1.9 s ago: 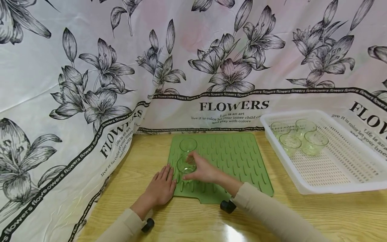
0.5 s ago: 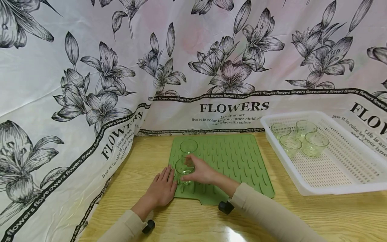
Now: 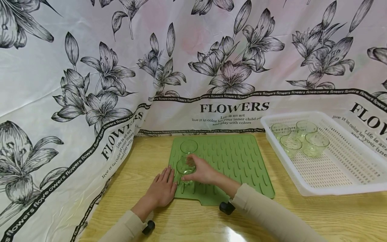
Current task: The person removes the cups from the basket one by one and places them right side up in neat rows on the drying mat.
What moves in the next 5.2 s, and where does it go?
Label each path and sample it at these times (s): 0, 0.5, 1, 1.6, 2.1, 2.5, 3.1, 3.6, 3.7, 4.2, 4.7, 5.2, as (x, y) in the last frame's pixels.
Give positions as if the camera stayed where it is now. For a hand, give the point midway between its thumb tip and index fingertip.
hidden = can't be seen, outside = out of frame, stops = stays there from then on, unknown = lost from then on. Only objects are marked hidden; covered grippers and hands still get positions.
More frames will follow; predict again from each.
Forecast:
right hand: (187, 167) (187, 167) (189, 167) (201, 166) (211, 168) (223, 171) (239, 166) (262, 162) (266, 160) (291, 153) (304, 139) (300, 136)

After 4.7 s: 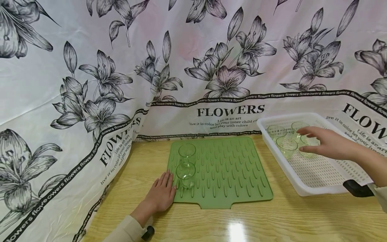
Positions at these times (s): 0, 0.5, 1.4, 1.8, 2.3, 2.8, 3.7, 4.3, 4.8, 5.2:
clear green glass cup: (286, 147) (286, 147) (286, 147) (284, 145) (285, 145) (285, 145) (287, 141) (290, 138) stops
right hand: (298, 140) (295, 136) (288, 140) (286, 143) (285, 146) (285, 147) (288, 139) (292, 136) stops

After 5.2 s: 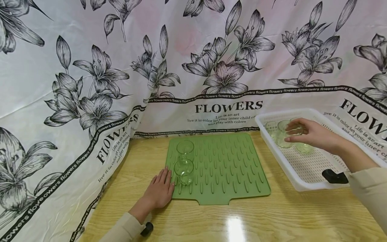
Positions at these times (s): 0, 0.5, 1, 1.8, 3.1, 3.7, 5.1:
clear green glass cup: (286, 134) (277, 135) (266, 136) (245, 135) (221, 146) (212, 149) (210, 151)
right hand: (288, 132) (279, 134) (266, 134) (245, 132) (221, 146) (213, 148) (212, 148)

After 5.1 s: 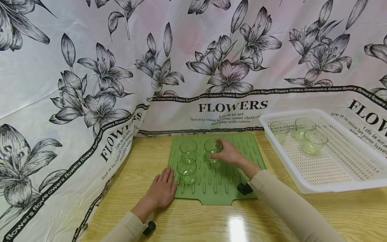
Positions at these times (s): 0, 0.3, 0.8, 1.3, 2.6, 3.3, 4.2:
right hand: (215, 148) (215, 147) (217, 147) (224, 147) (251, 145) (280, 139) (307, 130)

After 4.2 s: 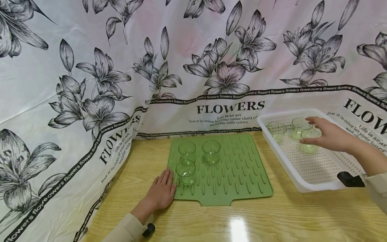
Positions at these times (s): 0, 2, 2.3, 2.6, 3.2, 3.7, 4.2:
clear green glass cup: (310, 141) (310, 141) (310, 141) (310, 142) (314, 133) (316, 129) (312, 129)

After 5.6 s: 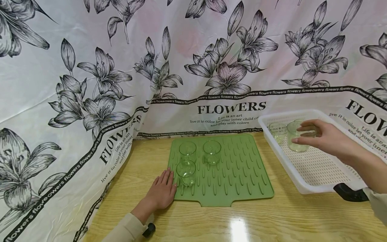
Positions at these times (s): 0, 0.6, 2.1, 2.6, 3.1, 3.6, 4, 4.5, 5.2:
clear green glass cup: (299, 136) (286, 142) (238, 164) (232, 170) (224, 170) (218, 171) (214, 172) stops
right hand: (298, 132) (283, 138) (237, 163) (231, 168) (224, 169) (217, 168) (215, 169) (214, 169) (217, 164)

